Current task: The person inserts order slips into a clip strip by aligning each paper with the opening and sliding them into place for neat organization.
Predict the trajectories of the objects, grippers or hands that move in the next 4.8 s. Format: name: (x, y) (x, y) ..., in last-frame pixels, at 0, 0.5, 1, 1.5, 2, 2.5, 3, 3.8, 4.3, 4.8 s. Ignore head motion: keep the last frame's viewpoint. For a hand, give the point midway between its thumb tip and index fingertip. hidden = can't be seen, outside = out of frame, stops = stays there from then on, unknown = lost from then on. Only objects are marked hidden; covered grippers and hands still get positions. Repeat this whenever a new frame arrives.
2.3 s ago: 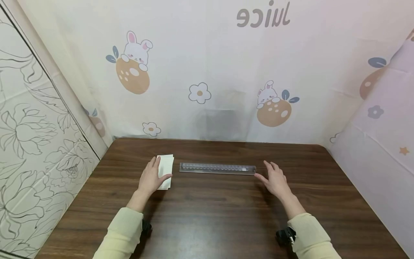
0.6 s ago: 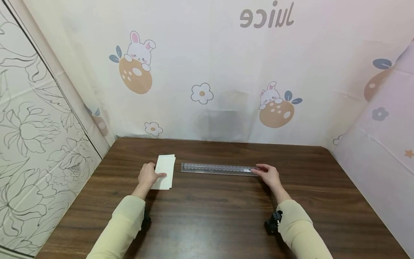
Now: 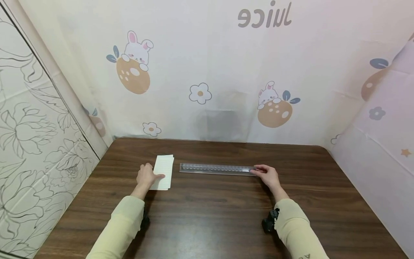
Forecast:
white lined order slip: (162, 172) (162, 172) (161, 172) (161, 172) (161, 172) (161, 173) (163, 175) (167, 178) (170, 181) (174, 184)
left hand: (163, 174) (163, 177) (163, 177) (163, 177) (162, 177) (160, 176) (162, 173) (167, 176) (170, 180) (174, 183)

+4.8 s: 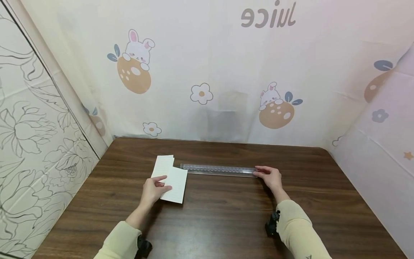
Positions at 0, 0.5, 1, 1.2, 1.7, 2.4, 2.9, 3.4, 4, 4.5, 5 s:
white lined order slip: (175, 185) (177, 186) (179, 184) (181, 185) (183, 184) (184, 184) (185, 185) (185, 183) (187, 181) stops
left hand: (174, 184) (176, 185) (178, 184) (179, 184) (182, 183) (184, 184) (184, 184) (185, 183) (186, 182) stops

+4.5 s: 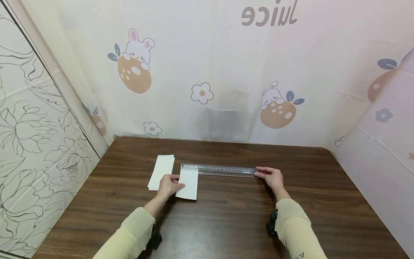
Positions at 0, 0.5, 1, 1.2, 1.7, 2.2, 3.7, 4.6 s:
white lined order slip: (188, 181) (190, 182) (192, 183) (193, 183) (194, 183) (197, 183) (206, 184) (207, 184)
left hand: (187, 183) (189, 183) (191, 183) (192, 183) (194, 183) (197, 183) (205, 184) (207, 184)

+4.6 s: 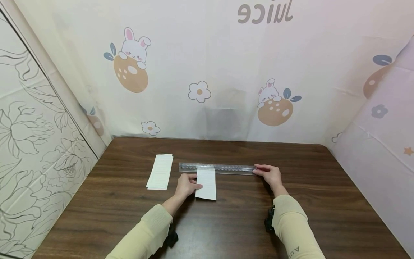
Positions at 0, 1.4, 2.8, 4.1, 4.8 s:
white lined order slip: (206, 182) (206, 183) (210, 182) (218, 183) (223, 184)
left hand: (205, 182) (205, 181) (209, 180) (218, 180) (222, 181)

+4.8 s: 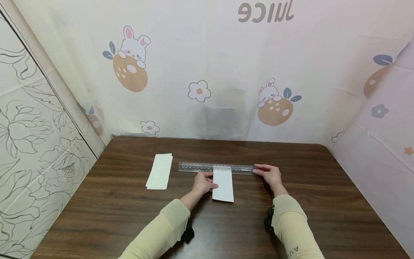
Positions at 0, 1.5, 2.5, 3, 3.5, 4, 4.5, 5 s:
white lined order slip: (223, 183) (230, 184) (234, 183) (236, 184) (238, 184) (241, 184) stops
left hand: (222, 181) (228, 182) (233, 182) (235, 181) (238, 182) (240, 181) stops

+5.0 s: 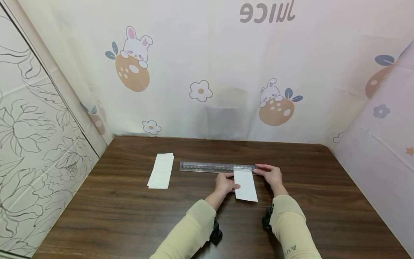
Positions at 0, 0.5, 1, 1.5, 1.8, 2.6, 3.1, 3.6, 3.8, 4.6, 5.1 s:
left hand: (244, 181) (246, 181) (248, 181) (249, 181) (248, 181) (245, 181) (231, 177) (210, 174) (202, 173) (177, 169) (169, 167)

